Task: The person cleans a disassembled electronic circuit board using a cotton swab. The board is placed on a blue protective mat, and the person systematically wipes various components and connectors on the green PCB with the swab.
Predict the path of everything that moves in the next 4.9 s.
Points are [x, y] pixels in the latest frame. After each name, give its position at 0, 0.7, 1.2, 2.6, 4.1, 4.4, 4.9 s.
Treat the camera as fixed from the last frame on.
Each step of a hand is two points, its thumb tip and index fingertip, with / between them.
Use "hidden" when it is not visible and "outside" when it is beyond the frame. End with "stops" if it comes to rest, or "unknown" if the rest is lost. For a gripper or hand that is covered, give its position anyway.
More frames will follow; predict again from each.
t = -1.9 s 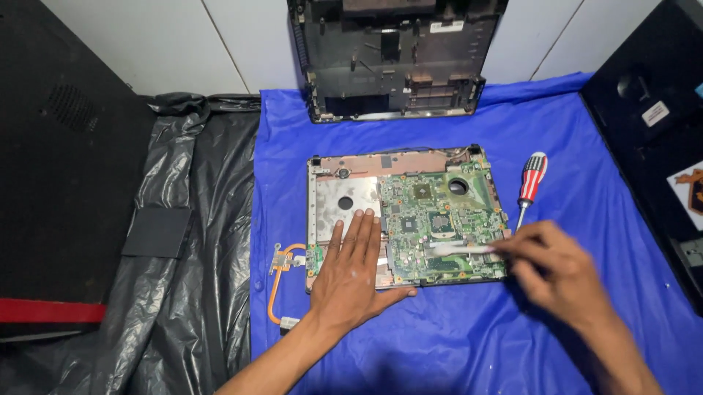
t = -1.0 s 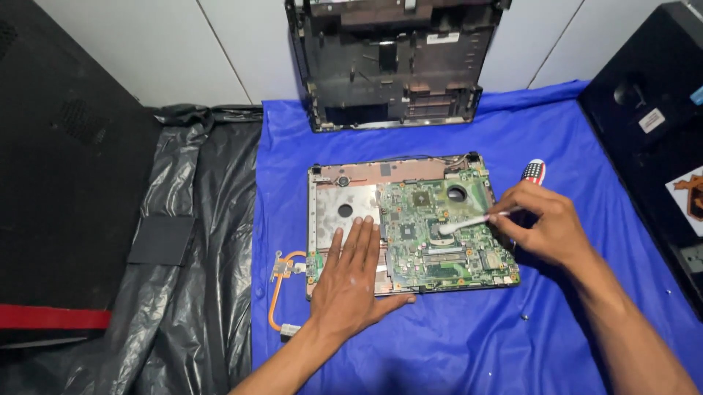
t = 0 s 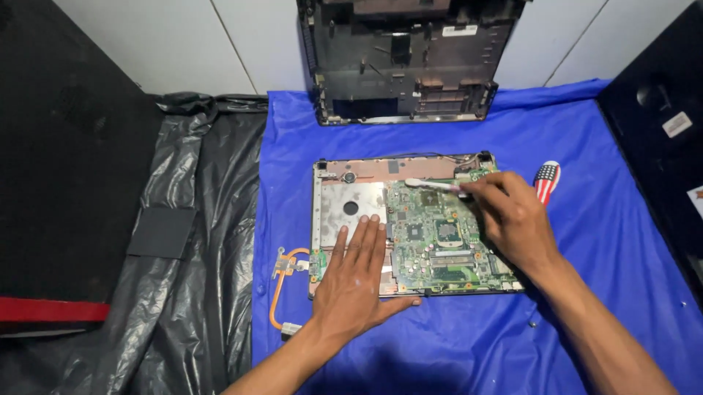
white and pink toothbrush: [453, 188] [452, 189] [445, 196] [469, 187] [440, 217] stops
right hand: [478, 199]/[467, 184] [482, 207]/[466, 187] [458, 220]/[451, 195] [504, 195]/[489, 184] [477, 213]/[456, 208] [483, 212]/[457, 202] [473, 214]/[454, 207]

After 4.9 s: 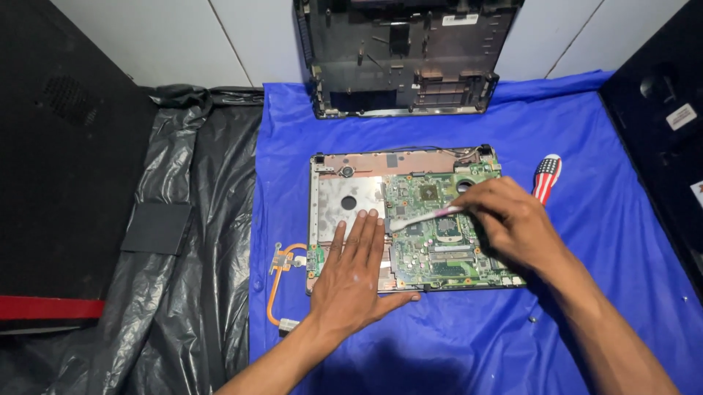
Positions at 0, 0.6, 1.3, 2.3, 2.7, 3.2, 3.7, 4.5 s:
white and pink toothbrush: [440, 213] [418, 278] [412, 291] [452, 219] [445, 238] [440, 236] [454, 242] [490, 228]
right hand: [474, 210]/[455, 203] [424, 303]/[409, 281] [417, 310]/[401, 302] [478, 231]/[475, 216] [470, 230]/[453, 224] [468, 223]/[447, 223] [460, 231]/[466, 232] [502, 199]/[513, 211]

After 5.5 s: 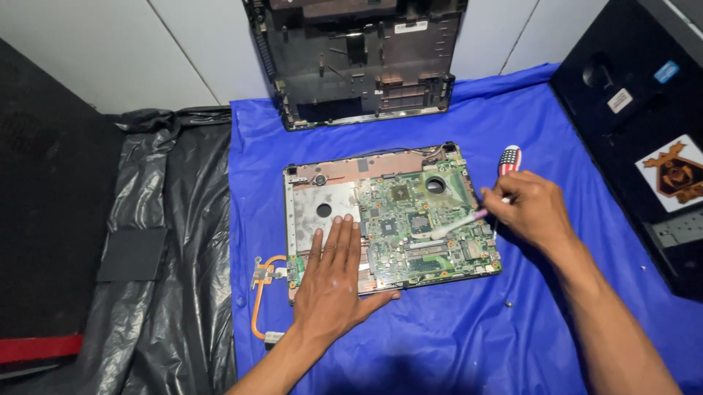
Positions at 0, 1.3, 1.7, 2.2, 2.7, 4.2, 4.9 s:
white and pink toothbrush: [473, 217] [469, 197] [464, 196] [438, 178] [446, 189] [470, 281] [475, 282]
right hand: [485, 191]/[502, 206] [485, 199]/[482, 191] [477, 197]/[476, 190] [471, 192]/[447, 176] [474, 208]/[457, 187] [479, 319]/[482, 296] [483, 317]/[485, 290]

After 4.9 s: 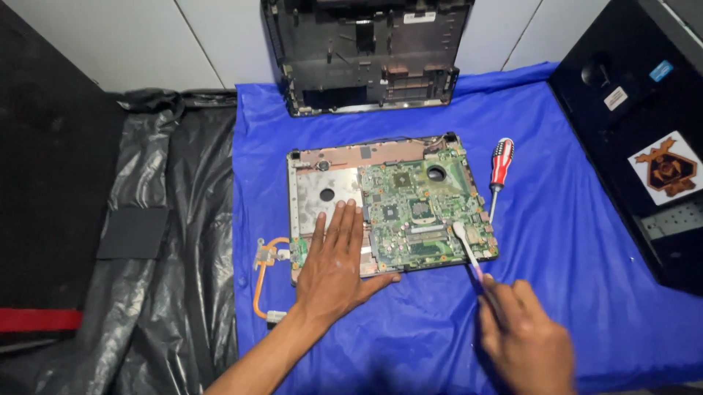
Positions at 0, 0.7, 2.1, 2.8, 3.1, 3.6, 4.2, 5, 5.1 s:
white and pink toothbrush: [476, 267] [527, 247] [494, 251] [509, 211] [512, 206] [495, 213] [465, 239] [450, 242] [450, 228]
right hand: [482, 301]/[485, 275] [540, 253]/[538, 243] [493, 273]/[510, 276] [521, 218]/[515, 210] [526, 213]/[522, 205] [508, 223]/[505, 212] [465, 265]/[475, 255] [448, 264]/[462, 267] [449, 249]/[463, 248]

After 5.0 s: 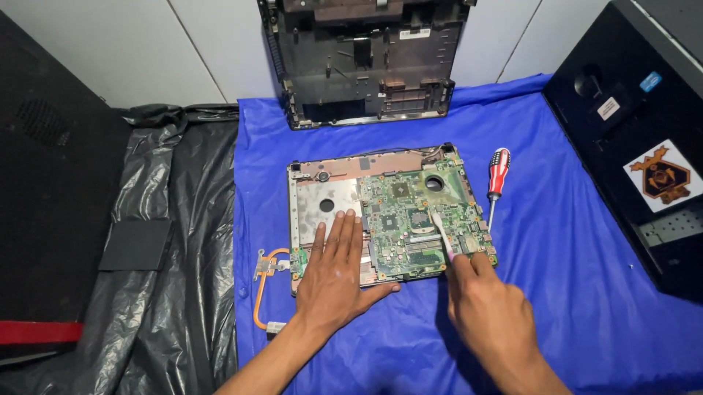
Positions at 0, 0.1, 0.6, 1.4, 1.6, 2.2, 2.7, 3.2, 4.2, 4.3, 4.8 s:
white and pink toothbrush: [449, 251] [449, 237] [499, 227] [452, 229] [439, 253] [416, 284] [411, 281] [411, 272] [391, 285] [391, 278] [382, 250]
left hand: [401, 288]/[358, 218] [401, 289]/[358, 219] [401, 289]/[358, 219] [401, 288]/[358, 218] [400, 287]/[357, 218] [400, 286]/[357, 218] [400, 286]/[357, 217] [399, 286]/[356, 217] [389, 282]/[357, 218] [395, 281]/[358, 219] [384, 279]/[358, 219]
right hand: [448, 274]/[461, 276] [448, 258]/[462, 257] [520, 237]/[512, 225] [465, 238]/[457, 231] [454, 276]/[450, 262] [415, 320]/[421, 293] [414, 312]/[417, 289] [409, 304]/[417, 286] [394, 322]/[399, 305] [389, 309]/[396, 285] [379, 275]/[388, 266]

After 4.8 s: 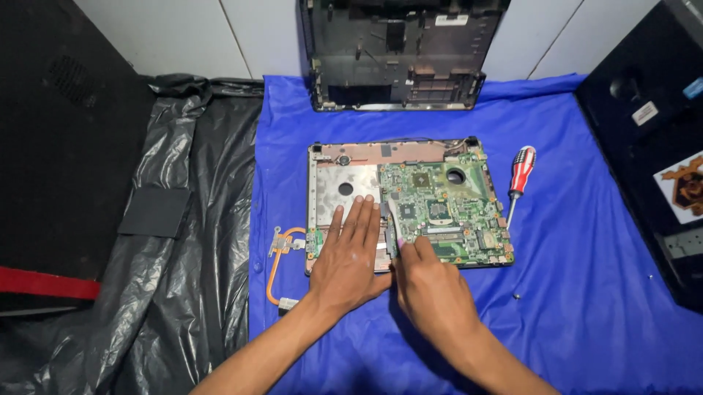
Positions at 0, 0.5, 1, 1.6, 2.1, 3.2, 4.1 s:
white and pink toothbrush: [400, 239] [419, 201] [433, 180] [451, 172] [450, 166] [453, 169] [463, 187]
left hand: [399, 268]/[378, 206] [411, 279]/[378, 207] stops
right hand: [395, 264]/[404, 255] [434, 218]/[432, 210] [445, 186]/[438, 175] [467, 178]/[461, 169] [469, 183]/[457, 163] [479, 189]/[461, 170] [478, 191]/[470, 187]

